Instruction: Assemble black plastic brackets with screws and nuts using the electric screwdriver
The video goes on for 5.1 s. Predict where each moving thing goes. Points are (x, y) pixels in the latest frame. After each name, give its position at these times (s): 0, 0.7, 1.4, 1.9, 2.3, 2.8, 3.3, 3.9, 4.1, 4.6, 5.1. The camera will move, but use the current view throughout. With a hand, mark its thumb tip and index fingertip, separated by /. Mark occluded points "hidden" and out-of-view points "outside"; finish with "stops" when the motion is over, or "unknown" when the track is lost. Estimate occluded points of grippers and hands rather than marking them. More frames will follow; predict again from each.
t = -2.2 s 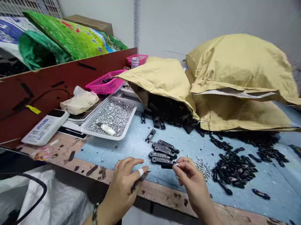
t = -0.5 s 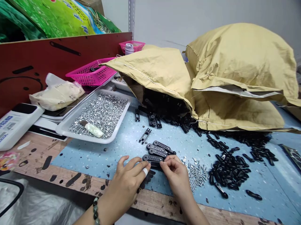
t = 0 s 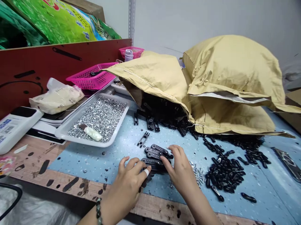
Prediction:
bunch of black plastic bracket arms: (156, 159) (151, 167) (150, 165) (152, 168) (151, 169) (153, 167) (151, 167) (150, 168) (150, 167) (149, 168) (155, 168)
left hand: (139, 174)/(153, 168) (129, 182)/(141, 170) (136, 182)/(148, 172) (134, 178)/(147, 165) (138, 180)/(149, 171) (140, 176)/(152, 165) (133, 169)/(145, 155) (135, 174)/(148, 160) (137, 170)/(149, 158) (135, 168)/(148, 156) (137, 162)/(149, 147)
right hand: (161, 155)/(164, 148) (156, 170)/(155, 171) (152, 170)/(154, 167) (160, 162)/(161, 170) (156, 161)/(160, 171) (155, 164)/(162, 166) (158, 158)/(161, 166) (153, 156)/(155, 165) (153, 157)/(157, 165) (152, 159)/(158, 162) (166, 157)/(166, 163)

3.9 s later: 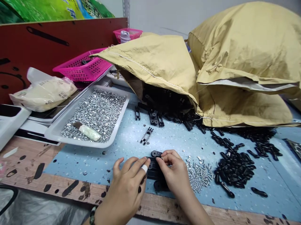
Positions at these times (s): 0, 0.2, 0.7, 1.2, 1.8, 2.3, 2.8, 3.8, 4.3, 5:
bunch of black plastic bracket arms: (156, 169) (155, 168) (155, 169) (162, 170) (163, 170) (164, 170) (163, 169) (168, 172) (169, 173) (171, 174)
left hand: (139, 176)/(153, 160) (141, 172)/(154, 159) (139, 171)/(153, 157) (141, 164)/(154, 147) (144, 170)/(161, 155) (158, 183)/(157, 147) (154, 184)/(160, 156) (157, 183)/(165, 159) (159, 184)/(165, 159) (167, 191)/(169, 157)
right hand: (159, 156)/(161, 166) (159, 157)/(163, 165) (158, 159)/(164, 161) (174, 158)/(174, 164) (167, 151)/(168, 160) (180, 166)/(183, 155) (168, 187)/(164, 172) (172, 202)/(168, 183) (182, 205)/(177, 185) (209, 188)/(206, 168)

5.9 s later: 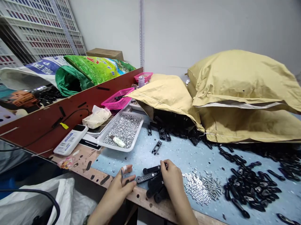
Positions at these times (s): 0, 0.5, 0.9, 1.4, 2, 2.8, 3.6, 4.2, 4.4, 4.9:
bunch of black plastic bracket arms: (154, 182) (147, 182) (155, 180) (155, 177) (154, 178) (153, 178) (153, 178) (150, 175) (150, 175) (153, 180)
left hand: (134, 177)/(131, 166) (138, 193)/(147, 169) (144, 202)/(149, 181) (158, 224)/(160, 200) outside/(150, 173) (148, 220)/(152, 199) (147, 224)/(153, 200) outside/(149, 179) (141, 201)/(140, 176) (148, 214)/(152, 192)
right hand: (162, 161)/(161, 164) (150, 172)/(145, 159) (168, 174)/(166, 177) (165, 184)/(163, 188) (154, 214)/(144, 211) (158, 181)/(159, 186) (159, 184)/(159, 187) (143, 211)/(135, 209) (161, 177)/(159, 182) (158, 173)/(159, 177)

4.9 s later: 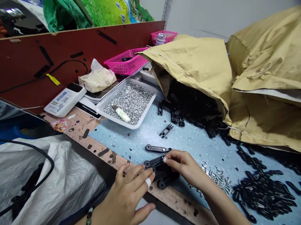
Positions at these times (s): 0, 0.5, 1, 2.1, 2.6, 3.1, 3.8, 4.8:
black adhesive strip: hidden hidden hidden hidden (175, 197) (154, 163) (154, 162) hidden
left hand: (148, 199)/(156, 178) (149, 198)/(156, 177) (143, 199)/(156, 182) outside/(146, 212) (125, 204)/(133, 189) (142, 182)/(151, 171) (145, 179)/(155, 168) (139, 214)/(141, 213)
right hand: (165, 160)/(165, 164) (165, 159)/(164, 163) (173, 168)/(178, 160) (171, 221)/(167, 209) (184, 205)/(186, 192) (159, 158)/(158, 160) (161, 159)/(160, 154) (145, 213)/(139, 209)

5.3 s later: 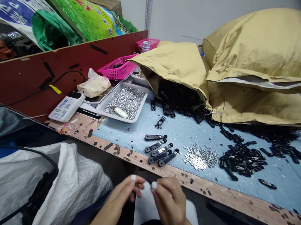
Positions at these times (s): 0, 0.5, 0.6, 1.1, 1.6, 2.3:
black adhesive strip: (149, 170) (155, 157) (162, 140) (153, 136) (153, 137) hidden
left hand: (133, 177)/(141, 180) (141, 156)/(142, 142) (142, 148)/(144, 136) (145, 147)/(152, 138) (144, 144)/(153, 137) (158, 158)/(156, 134)
right hand: (158, 188)/(153, 188) (165, 154)/(163, 158) (167, 139)/(166, 142) (157, 132)/(158, 136) (157, 134)/(158, 132) (166, 161)/(163, 144)

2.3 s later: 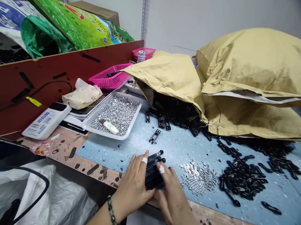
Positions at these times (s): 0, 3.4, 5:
black slotted plastic link: (155, 136) (168, 177) (171, 174)
left hand: (151, 181)/(149, 152) (181, 181)/(182, 176) (174, 173)/(177, 174)
right hand: (161, 187)/(157, 167) (218, 175)/(212, 167) (186, 185)/(181, 183)

